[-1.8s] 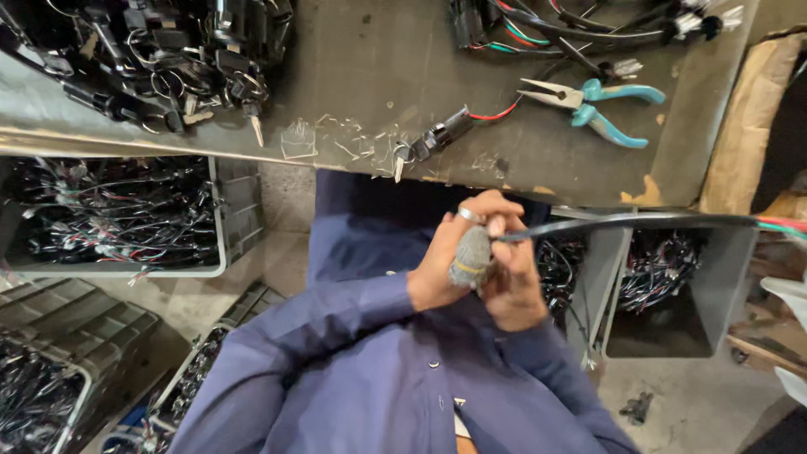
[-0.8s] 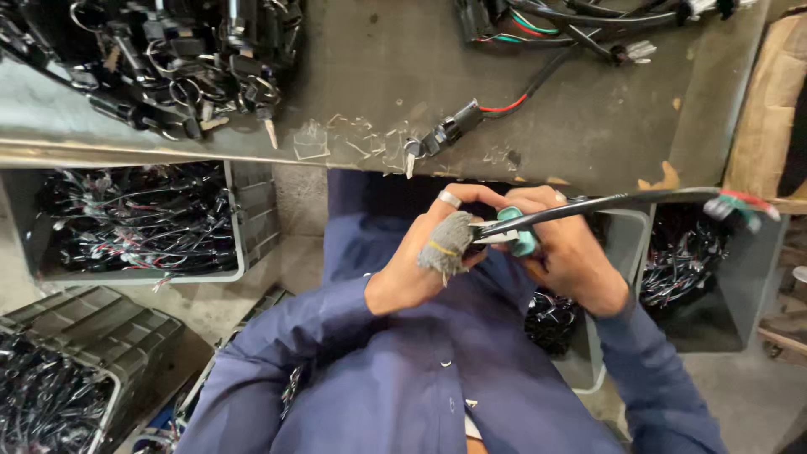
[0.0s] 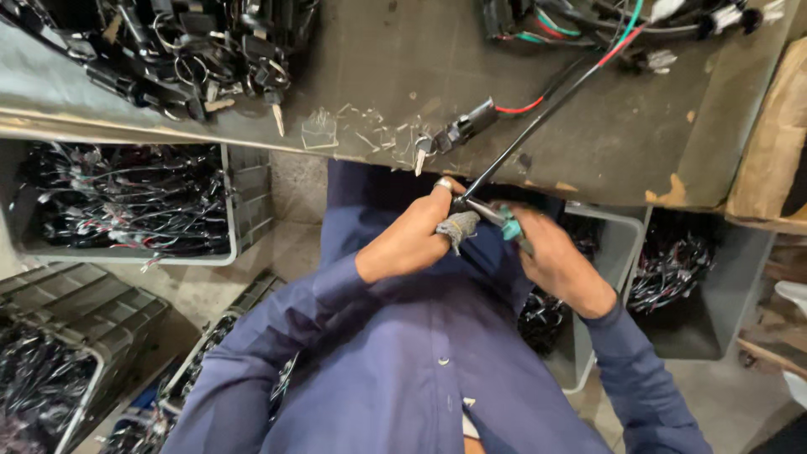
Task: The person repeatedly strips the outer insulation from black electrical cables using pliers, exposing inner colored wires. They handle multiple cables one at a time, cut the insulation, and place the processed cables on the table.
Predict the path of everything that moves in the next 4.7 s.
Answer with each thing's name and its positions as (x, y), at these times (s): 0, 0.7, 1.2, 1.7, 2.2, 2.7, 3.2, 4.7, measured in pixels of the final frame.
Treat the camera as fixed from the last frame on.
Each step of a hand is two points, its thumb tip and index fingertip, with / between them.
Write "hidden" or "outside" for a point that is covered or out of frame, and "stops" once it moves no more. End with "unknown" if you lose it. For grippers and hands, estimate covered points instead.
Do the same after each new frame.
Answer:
blue-handled needle-nose pliers: (507, 224) (501, 231) (497, 221) (604, 148) (669, 83) stops
key switch with black cable: (521, 108) (521, 108) (521, 108) (520, 93) (563, 174) (559, 152) (586, 221) (606, 178)
left hand: (469, 221)/(466, 202) (442, 218)/(446, 182) (455, 222)/(453, 184) (475, 127)/(502, 77) (482, 232)/(496, 204) (486, 228)/(490, 205) (516, 269)/(538, 234) (498, 219)/(507, 192)
right hand: (520, 248)/(512, 211) (500, 248)/(504, 219) (487, 231)/(496, 212) (609, 165)/(630, 129) (740, 69)/(700, 77) (680, 46)/(666, 38) (776, 165)/(716, 179) (674, 169)/(629, 152)

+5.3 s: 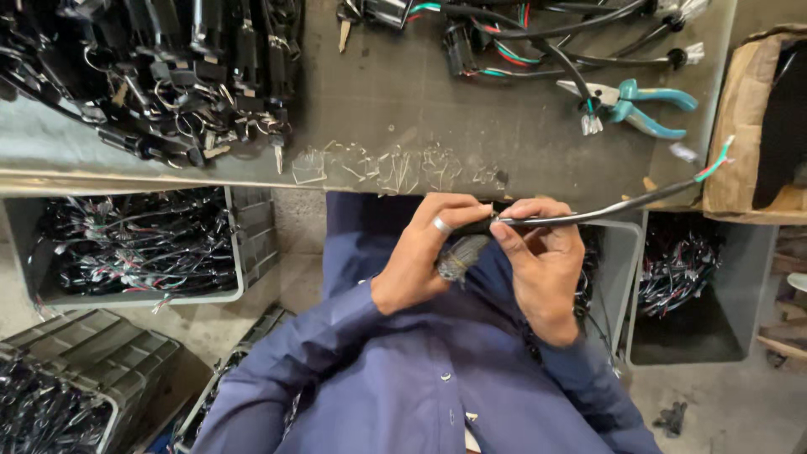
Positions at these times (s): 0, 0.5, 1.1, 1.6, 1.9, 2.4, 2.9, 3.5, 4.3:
blue-handled needle-nose pliers: (623, 101) (623, 101) (623, 101) (623, 101) (623, 101) (636, 224) (522, 237) (493, 232) (480, 251)
key switch with black cable: (574, 218) (571, 213) (536, 181) (611, 221) (614, 212) (514, 135) (571, 221) (493, 153) (496, 162)
left hand: (481, 244)/(486, 204) (485, 253)/(486, 216) (476, 231)/(477, 193) (522, 271)/(523, 226) (500, 214)/(503, 187) (444, 194)/(457, 172) (484, 255)/(493, 210) (456, 236)/(450, 218) (421, 237)/(422, 205)
right hand: (496, 223)/(522, 205) (499, 233)/(535, 190) (467, 267)/(464, 225) (516, 269)/(512, 239) (486, 267)/(486, 236) (585, 242)/(598, 218) (528, 242)/(518, 210) (515, 251)/(501, 217) (479, 261)/(481, 240)

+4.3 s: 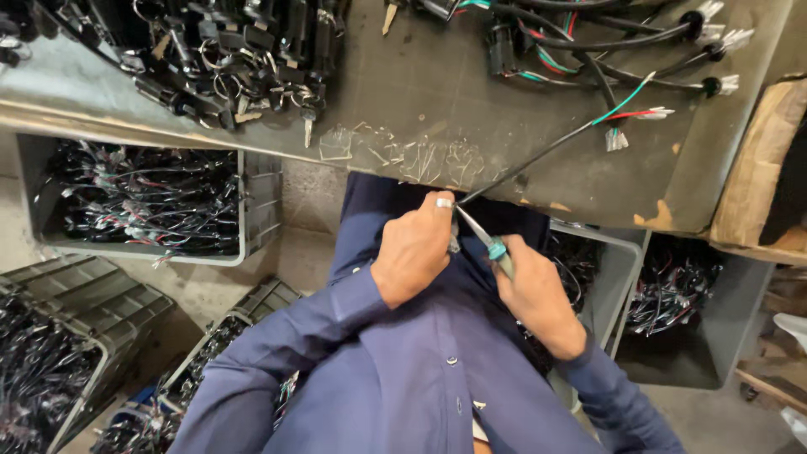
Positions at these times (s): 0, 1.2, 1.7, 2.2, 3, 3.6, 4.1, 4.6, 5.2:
blue-handled needle-nose pliers: (497, 250) (593, 100) stops
key switch with black cable: (523, 15) (523, 15) (523, 15) (523, 15) outside (590, 233) (585, 208) (623, 205) (608, 228)
pile of black key switches: (202, 50) outside outside outside stops
right hand: (494, 260)/(498, 239) (292, 17)/outside outside (287, 85)/(282, 23) (571, 150)/(563, 108) (773, 205)/(707, 227) (585, 198)/(553, 204) (640, 213)/(620, 198) (684, 189)/(645, 238)

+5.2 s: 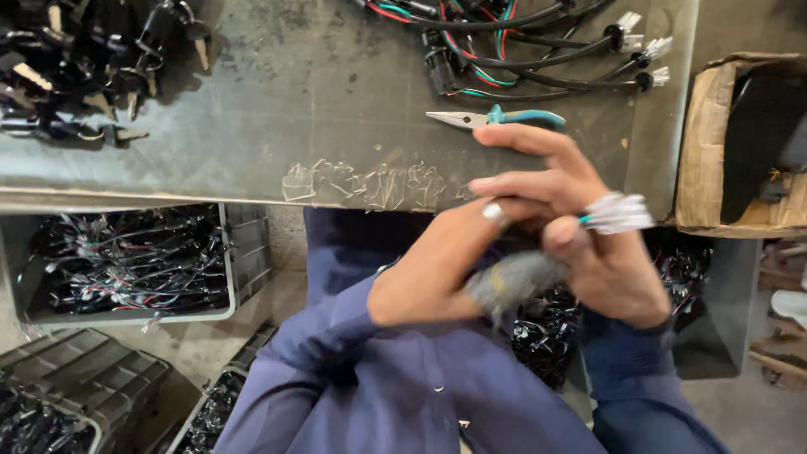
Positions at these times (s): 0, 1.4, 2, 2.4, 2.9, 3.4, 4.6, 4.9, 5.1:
blue-handled needle-nose pliers: (492, 119) (492, 119) (492, 119) (492, 119) (492, 119) (492, 119) (491, 249) (494, 244) (487, 243)
key switch with black cable: (549, 227) (578, 229) (576, 260) (564, 248) (492, 191) (488, 147) (542, 167) (520, 157) (470, 148)
left hand: (527, 280)/(535, 229) (469, 249)/(465, 211) (475, 246)/(478, 207) (450, 252)/(470, 208) (458, 213)/(453, 192) (459, 226)/(459, 179) (461, 237)/(474, 206) (452, 251)/(463, 213) (443, 245)/(448, 207)
right hand: (600, 183)/(582, 231) (485, 234)/(491, 218) (485, 231)/(498, 222) (481, 236)/(482, 223) (487, 228)/(474, 203) (456, 250)/(458, 213) (488, 267)/(486, 237) (494, 256)/(489, 222) (500, 267)/(486, 225)

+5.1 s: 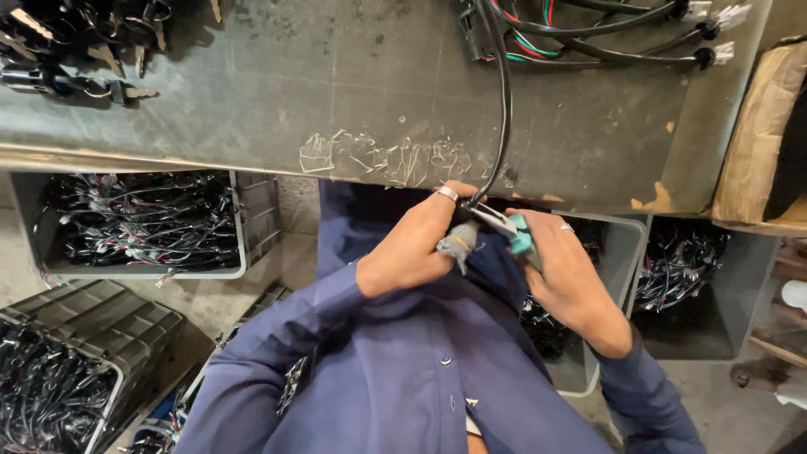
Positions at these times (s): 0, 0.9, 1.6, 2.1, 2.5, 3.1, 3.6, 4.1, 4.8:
blue-handled needle-nose pliers: (517, 233) (513, 230) (516, 231) (501, 250) (499, 254) (491, 234) (520, 199) (540, 83) (535, 78)
key switch with black cable: (506, 126) (527, 132) (514, 128) (508, 136) (524, 147) (506, 152) (305, 136) outside outside
key switch with black cable: outside outside outside outside outside outside outside outside (634, 183)
left hand: (468, 231)/(477, 191) (476, 234)/(476, 207) (466, 232)/(465, 200) (448, 241)/(454, 205) (473, 247)/(481, 208) (465, 246)/(467, 205) (331, 156)/(323, 111) outside (508, 243)/(518, 219)
right hand: (526, 257)/(517, 212) (525, 254)/(515, 218) (518, 247)/(518, 221) (497, 270)/(504, 244) (493, 259)/(499, 242) (485, 240)/(480, 221) (500, 195)/(520, 176) (554, 113)/(563, 87) outside

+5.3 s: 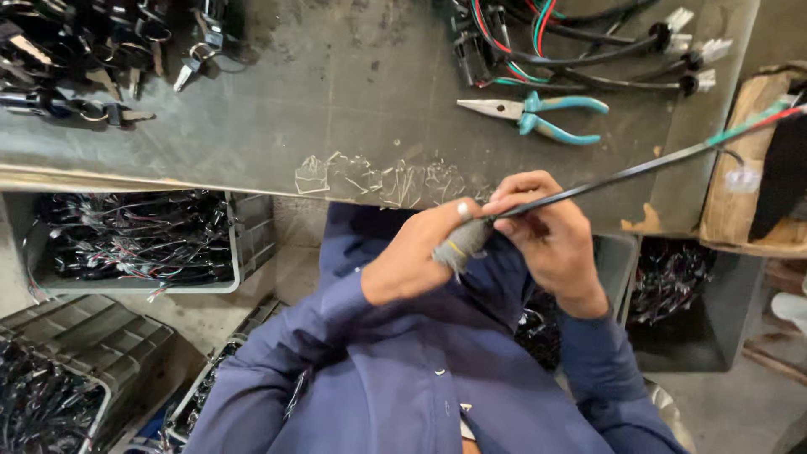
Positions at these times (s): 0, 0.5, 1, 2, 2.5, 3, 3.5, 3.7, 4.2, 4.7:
blue-handled needle-nose pliers: (527, 113) (527, 113) (527, 113) (527, 113) (534, 141) (515, 256) (502, 257) (499, 247) (498, 251) (491, 258)
key switch with black cable: (593, 187) (578, 220) (568, 211) (587, 226) (516, 148) (553, 233) (504, 154) (509, 148) stops
left hand: (475, 240)/(486, 221) (474, 252)/(481, 222) (480, 245)/(480, 211) (505, 266)/(519, 230) (464, 216)/(472, 189) (487, 267)/(500, 227) (457, 259)/(465, 222) (458, 254)/(461, 218) (462, 249)/(457, 231) (444, 258)/(444, 222)
right hand: (507, 219)/(505, 209) (488, 239)/(498, 226) (502, 216)/(498, 215) (497, 267)/(498, 252) (524, 168)/(561, 146) (521, 272)/(511, 238) (514, 282)/(499, 236) (514, 266)/(504, 232) (510, 270)/(494, 235) (500, 273)/(491, 249)

